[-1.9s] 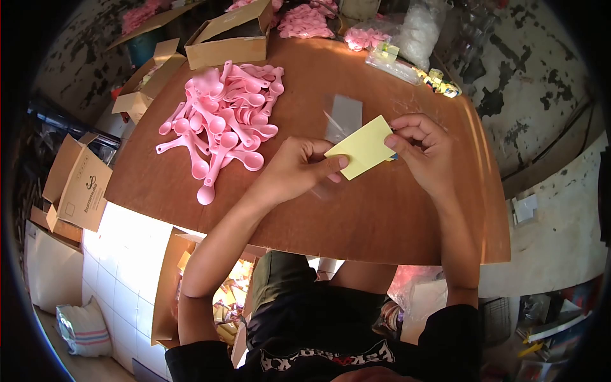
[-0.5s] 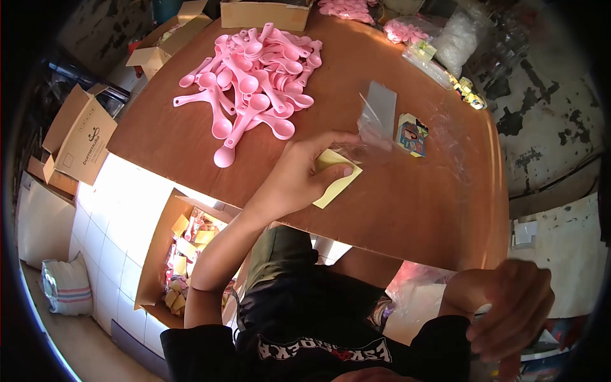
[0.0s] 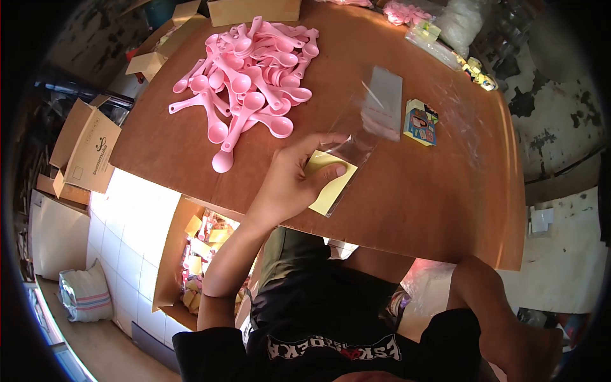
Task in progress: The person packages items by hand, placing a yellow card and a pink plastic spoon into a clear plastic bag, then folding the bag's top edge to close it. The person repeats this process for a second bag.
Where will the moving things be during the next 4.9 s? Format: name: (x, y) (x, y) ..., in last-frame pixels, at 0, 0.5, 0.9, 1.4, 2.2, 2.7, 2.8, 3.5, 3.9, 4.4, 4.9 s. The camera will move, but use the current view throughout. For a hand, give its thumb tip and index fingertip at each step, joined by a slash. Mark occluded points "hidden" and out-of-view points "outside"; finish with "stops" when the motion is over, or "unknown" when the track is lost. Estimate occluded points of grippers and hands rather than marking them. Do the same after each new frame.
yellow card: (330, 181) (334, 180) (325, 176) (324, 176) (327, 186) (369, 165) (382, 166) (382, 165) (408, 155) (384, 184) (386, 181)
clear plastic bag: (339, 169) (342, 169) (333, 161) (333, 160) (336, 172) (369, 133) (390, 138) (396, 145) (414, 135) (409, 159) (403, 177)
pink plastic spoon: hidden hidden hidden (312, 42) (405, 100) (428, 82) (441, 76) (445, 93) (446, 99) (414, 150) (401, 179)
left hand: (343, 170)/(342, 140) (345, 171)/(343, 141) (335, 164)/(331, 131) (335, 163)/(331, 132) (341, 170)/(337, 140) (379, 135)/(379, 121) (391, 130)/(392, 122) (400, 131)/(399, 119) (423, 123)/(422, 101) (407, 130)/(412, 116) (393, 162)/(407, 144)

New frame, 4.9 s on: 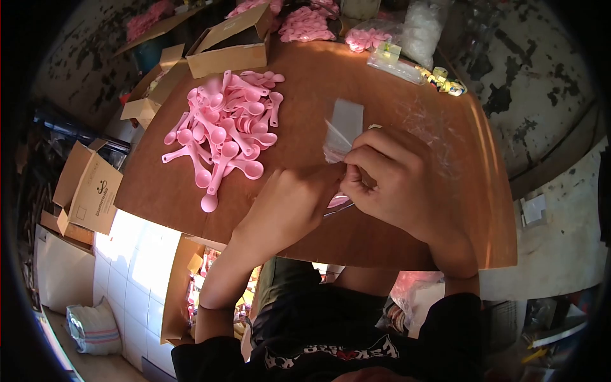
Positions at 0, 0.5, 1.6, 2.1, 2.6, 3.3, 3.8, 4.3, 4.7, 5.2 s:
yellow card: (318, 205) (314, 202) (334, 197) (329, 217) (323, 217) (320, 219) (249, 274) hidden hidden hidden
clear plastic bag: (338, 199) (319, 185) (335, 179) (330, 200) (323, 207) (323, 211) (251, 268) hidden hidden hidden
pink plastic spoon: (337, 201) (326, 181) (346, 173) (340, 191) (334, 191) (332, 192) (257, 257) hidden hidden hidden
thin clear adhesive liner strip: (344, 164) (422, 122) hidden hidden hidden hidden hidden hidden hidden hidden
left hand: (331, 188)/(341, 171) (306, 162)/(307, 144) (346, 194)/(336, 154) (319, 183)/(320, 171) (307, 185)/(313, 176) (310, 193)/(313, 182) (241, 272)/(235, 249) outside outside outside
right hand: (360, 164)/(357, 162) (446, 120)/(444, 118) (360, 146)/(354, 140) (348, 181)/(341, 176) (350, 186)/(343, 178) (344, 199)/(342, 185) (350, 215)/(346, 185) (339, 144)/(340, 141) (343, 139)/(344, 137) (355, 151)/(355, 149)

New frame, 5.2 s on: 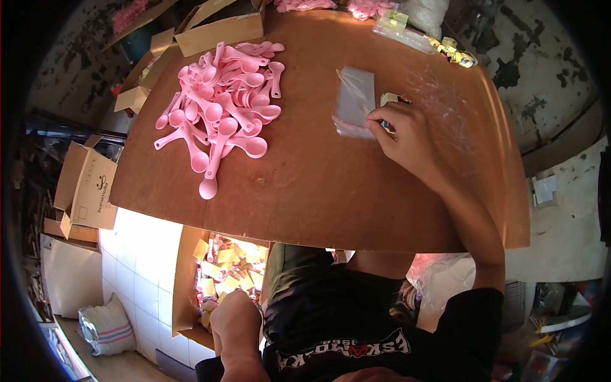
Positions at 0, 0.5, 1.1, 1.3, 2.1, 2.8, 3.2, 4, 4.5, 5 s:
yellow card: (400, 115) (400, 115) (399, 116) (398, 115) (360, 159) (318, 198) (295, 220) (266, 222) (306, 213) (379, 215)
clear plastic bag: (354, 103) (369, 130) (347, 201) (328, 182) (320, 184) (359, 194) (288, 208) (255, 206) (302, 197) (387, 199)
pink plastic spoon: (276, 78) (276, 78) (276, 78) (276, 78) (276, 78) (276, 78) (276, 78) (279, 83) (364, 135) (418, 179)
left hand: outside outside (345, 203)/(341, 184) (333, 186)/(324, 163) (344, 186)/(342, 164) (358, 191)/(357, 156) (317, 200)/(296, 151) (284, 202)/(260, 161) (323, 191)/(300, 145) (393, 205)/(385, 144)
right hand: (372, 121)/(372, 120) (382, 164)/(386, 161) (400, 136)/(397, 124) (404, 136)/(404, 127) (390, 138)/(393, 130) (371, 190)/(354, 183) (328, 181)/(317, 177) (295, 92)/(275, 87) (369, 137)/(368, 130) (419, 188)/(411, 177)

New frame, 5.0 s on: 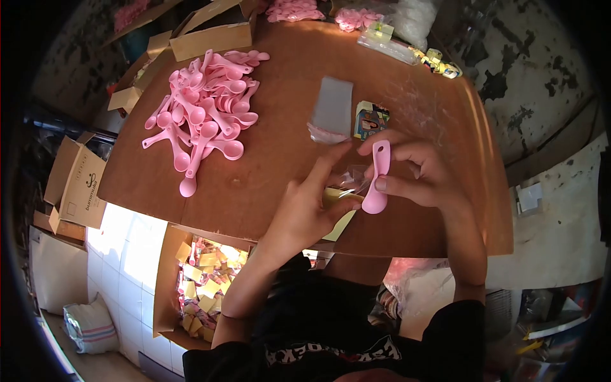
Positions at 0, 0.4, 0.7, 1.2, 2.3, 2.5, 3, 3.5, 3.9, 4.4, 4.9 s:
yellow card: (339, 212) (330, 217) (328, 221) (311, 215) (316, 151) (318, 162) (316, 199) (313, 218) (300, 188) (312, 191) (318, 190)
clear plastic bag: (345, 196) (340, 195) (337, 199) (318, 201) (317, 132) (309, 136) (317, 177) (315, 194) (308, 173) (312, 169) (321, 162)
pink plastic spoon: (378, 178) (405, 161) (388, 163) (342, 143) (318, 124) (307, 140) (306, 163) (304, 190) (303, 180) (301, 170) (310, 162)
thin clear adhesive liner strip: hidden hidden hidden hidden hidden hidden (319, 142) (392, 136) (441, 119) hidden hidden
left hand: (356, 205)/(347, 145) (351, 205)/(336, 140) (344, 208)/(330, 142) (333, 205)/(308, 134) (301, 177)/(284, 126) (308, 150)/(290, 108) (312, 171)/(320, 142) (298, 176)/(302, 145) (290, 156)/(292, 139) (267, 137)/(268, 131) (311, 166)/(313, 154)
right hand: (378, 186)/(372, 176) (404, 158)/(393, 150) (390, 167)/(383, 154) (343, 144)/(364, 91) (335, 101)/(332, 79) (320, 125)/(315, 96) (335, 149)/(331, 135) (441, 112)/(436, 108) (437, 108)/(442, 98) (331, 169)/(331, 161) (341, 167)/(337, 154)

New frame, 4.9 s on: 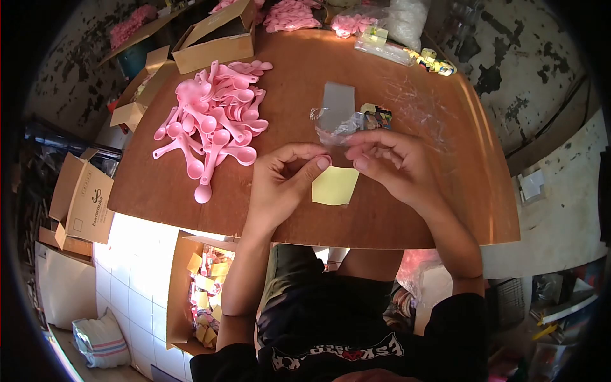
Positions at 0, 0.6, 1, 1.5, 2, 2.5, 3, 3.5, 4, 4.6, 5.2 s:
yellow card: (334, 185) (334, 192) (332, 193) (325, 194) (331, 197) hidden hidden hidden hidden hidden hidden
clear plastic bag: (336, 159) (334, 177) (332, 188) (325, 189) (330, 192) hidden hidden hidden hidden hidden hidden
left hand: (326, 163)/(327, 153) (312, 159)/(318, 150) (306, 163)/(316, 156) (310, 168)/(314, 159) (321, 194)/(311, 155) (227, 278)/(227, 268) (224, 286)/(224, 287) (231, 280)/(224, 278) (179, 268)/(176, 273) (314, 183)/(318, 171) (302, 151)/(315, 134)
right hand: (355, 162)/(349, 151) (357, 158)/(352, 150) (362, 165)/(351, 161) (351, 180)/(346, 166) (349, 188)/(350, 172) (357, 190)/(354, 173) (354, 124)/(349, 117) (344, 130)/(343, 126) (343, 129)/(346, 129) (340, 128)/(340, 124) (343, 124)/(340, 123)

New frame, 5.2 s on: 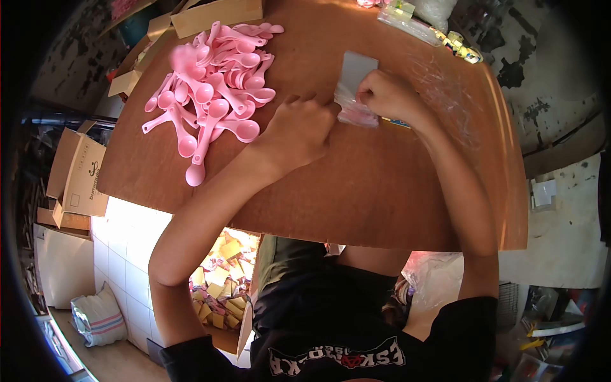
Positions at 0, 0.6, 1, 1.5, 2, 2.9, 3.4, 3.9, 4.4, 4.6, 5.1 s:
yellow card: (402, 106) (402, 106) (402, 106) (401, 105) (400, 104) (377, 150) (373, 213) (325, 242) (376, 140) (365, 178) hidden
clear plastic bag: (357, 91) (358, 91) (359, 87) (353, 140) (311, 152) (339, 181) (335, 204) (325, 176) (337, 200) (326, 206) (357, 216)
left hand: (315, 130)/(332, 110) (335, 131)/(352, 109) (340, 138)/(353, 114) (348, 159)/(361, 123) (294, 138)/(298, 122) (351, 190)/(357, 179) (334, 189)/(340, 175) (329, 203)/(320, 156) (327, 203)/(327, 168) (337, 216)/(340, 182) (355, 245)/(352, 210)
right hand: (364, 101)/(361, 99) (364, 100)/(364, 100) (371, 76)/(374, 79) (384, 152)/(386, 150) (409, 130)/(407, 116) (412, 136)/(402, 126) (399, 189)/(393, 181) (357, 223)/(345, 216) (426, 129)/(422, 117) (394, 163)/(396, 150) (361, 243)/(345, 228)

